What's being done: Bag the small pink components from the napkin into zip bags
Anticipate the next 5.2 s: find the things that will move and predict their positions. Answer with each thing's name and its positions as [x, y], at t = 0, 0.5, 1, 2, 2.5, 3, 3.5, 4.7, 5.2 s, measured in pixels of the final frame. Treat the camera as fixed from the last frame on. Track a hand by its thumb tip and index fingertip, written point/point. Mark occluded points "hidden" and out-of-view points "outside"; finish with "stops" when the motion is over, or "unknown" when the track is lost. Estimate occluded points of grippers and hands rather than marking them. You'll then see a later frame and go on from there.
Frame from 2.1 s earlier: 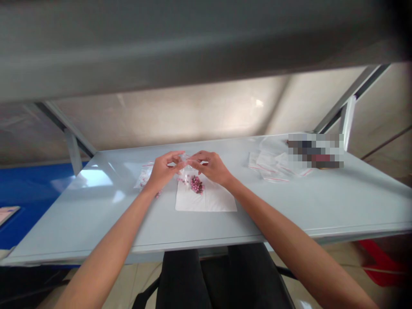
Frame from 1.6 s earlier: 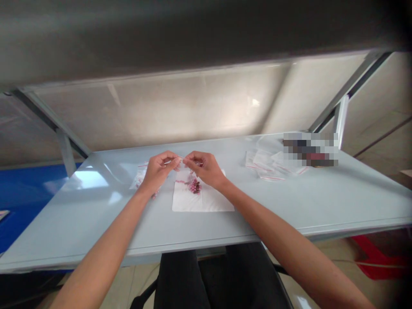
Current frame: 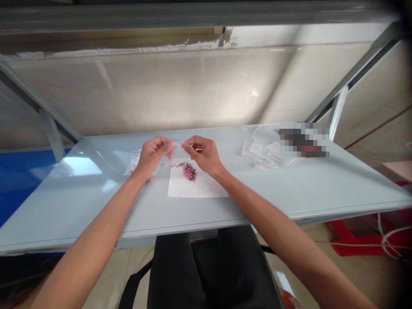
clear zip bag with red seal: [178, 155] [179, 159] [177, 158] [132, 162] stops
clear zip bag with red seal: hidden hidden hidden hidden hidden [184, 153] [175, 153] [175, 156] [177, 160]
left hand: [176, 144]/[174, 148] [182, 149]/[178, 152] [177, 146]/[173, 149] [141, 143]/[140, 138] [160, 151]/[153, 141] [187, 156]/[184, 143] [177, 148]/[177, 142] [179, 149]/[180, 145] [184, 156]/[186, 153]
right hand: [182, 144]/[184, 150] [179, 146]/[182, 154] [178, 146]/[181, 156] [232, 144]/[226, 134] [234, 144]/[228, 142] [183, 147]/[182, 144] [197, 169]/[193, 170] [194, 166]/[192, 167] [191, 152]/[187, 153]

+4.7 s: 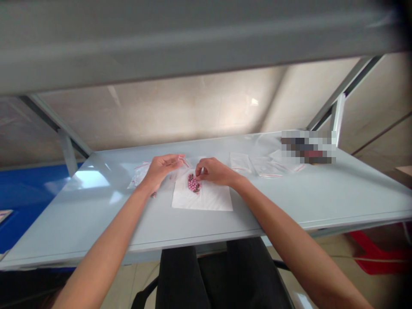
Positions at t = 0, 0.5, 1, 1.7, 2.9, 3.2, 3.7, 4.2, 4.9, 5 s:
clear zip bag with red seal: [180, 168] [182, 173] [181, 170] [181, 172] [182, 173] [183, 177] [183, 174] [184, 174] [186, 177] [186, 177]
left hand: [183, 162]/[185, 158] [188, 169]/[191, 165] [184, 165]/[185, 162] [187, 167]/[187, 163] [187, 167]/[187, 163] [190, 170]/[190, 166] [188, 168]/[188, 164] [187, 166]/[186, 159] [185, 162]/[185, 164] [186, 163]/[186, 166]
right hand: [198, 177]/[197, 178] [195, 165]/[192, 165] [198, 173]/[195, 175] [199, 179]/[195, 180] [197, 180]/[196, 180] [192, 166]/[192, 167] [201, 183]/[198, 184] [186, 167]/[190, 174] [185, 162]/[188, 167] [186, 162]/[188, 167]

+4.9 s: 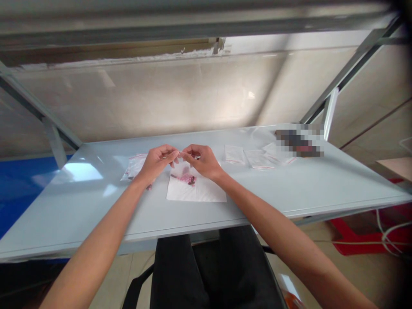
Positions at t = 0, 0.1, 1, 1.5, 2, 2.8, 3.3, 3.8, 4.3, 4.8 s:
clear zip bag with red seal: [180, 168] [181, 169] [181, 167] [181, 166] [181, 163] [181, 164] [182, 160] [182, 157] [167, 162] [146, 163]
clear zip bag with red seal: [235, 154] [235, 154] [235, 154] [235, 154] [235, 154] [235, 154] [235, 154] [235, 154] [235, 154] [204, 151]
left hand: [180, 153]/[180, 156] [180, 155]/[180, 157] [180, 154]/[179, 156] [180, 154]/[179, 156] [177, 151]/[176, 154] [180, 153]/[178, 155] [180, 154]/[177, 154] [173, 148]/[174, 155] [158, 150]/[161, 151] [147, 149]/[148, 147]
right hand: [180, 153]/[182, 159] [180, 153]/[183, 159] [181, 153]/[182, 158] [180, 153]/[182, 157] [181, 151]/[184, 156] [182, 151]/[185, 156] [182, 150]/[185, 159] [187, 146]/[188, 155] [192, 147]/[192, 152] [225, 147]/[214, 137]

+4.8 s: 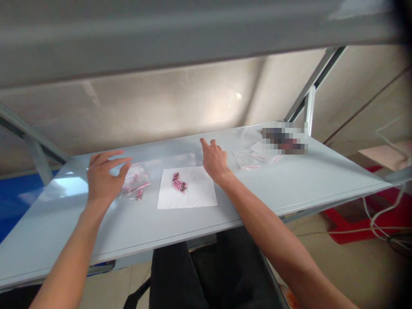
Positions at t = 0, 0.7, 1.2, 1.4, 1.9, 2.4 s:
clear zip bag with red seal: [192, 157] [152, 156] [163, 163] [166, 167] [174, 169] [160, 162]
small pink component: hidden [174, 175] [176, 171] [173, 160] [163, 165] [152, 169]
left hand: [133, 162]/[134, 159] [154, 151]/[155, 148] [165, 159]/[167, 156] [169, 162]/[170, 159] [173, 166]/[173, 156] [158, 157]/[161, 155]
right hand: [211, 153]/[201, 143] [183, 170]/[176, 172] [181, 169]/[178, 170] [178, 160]/[176, 161] [177, 172]/[172, 175] [178, 178]/[174, 178]

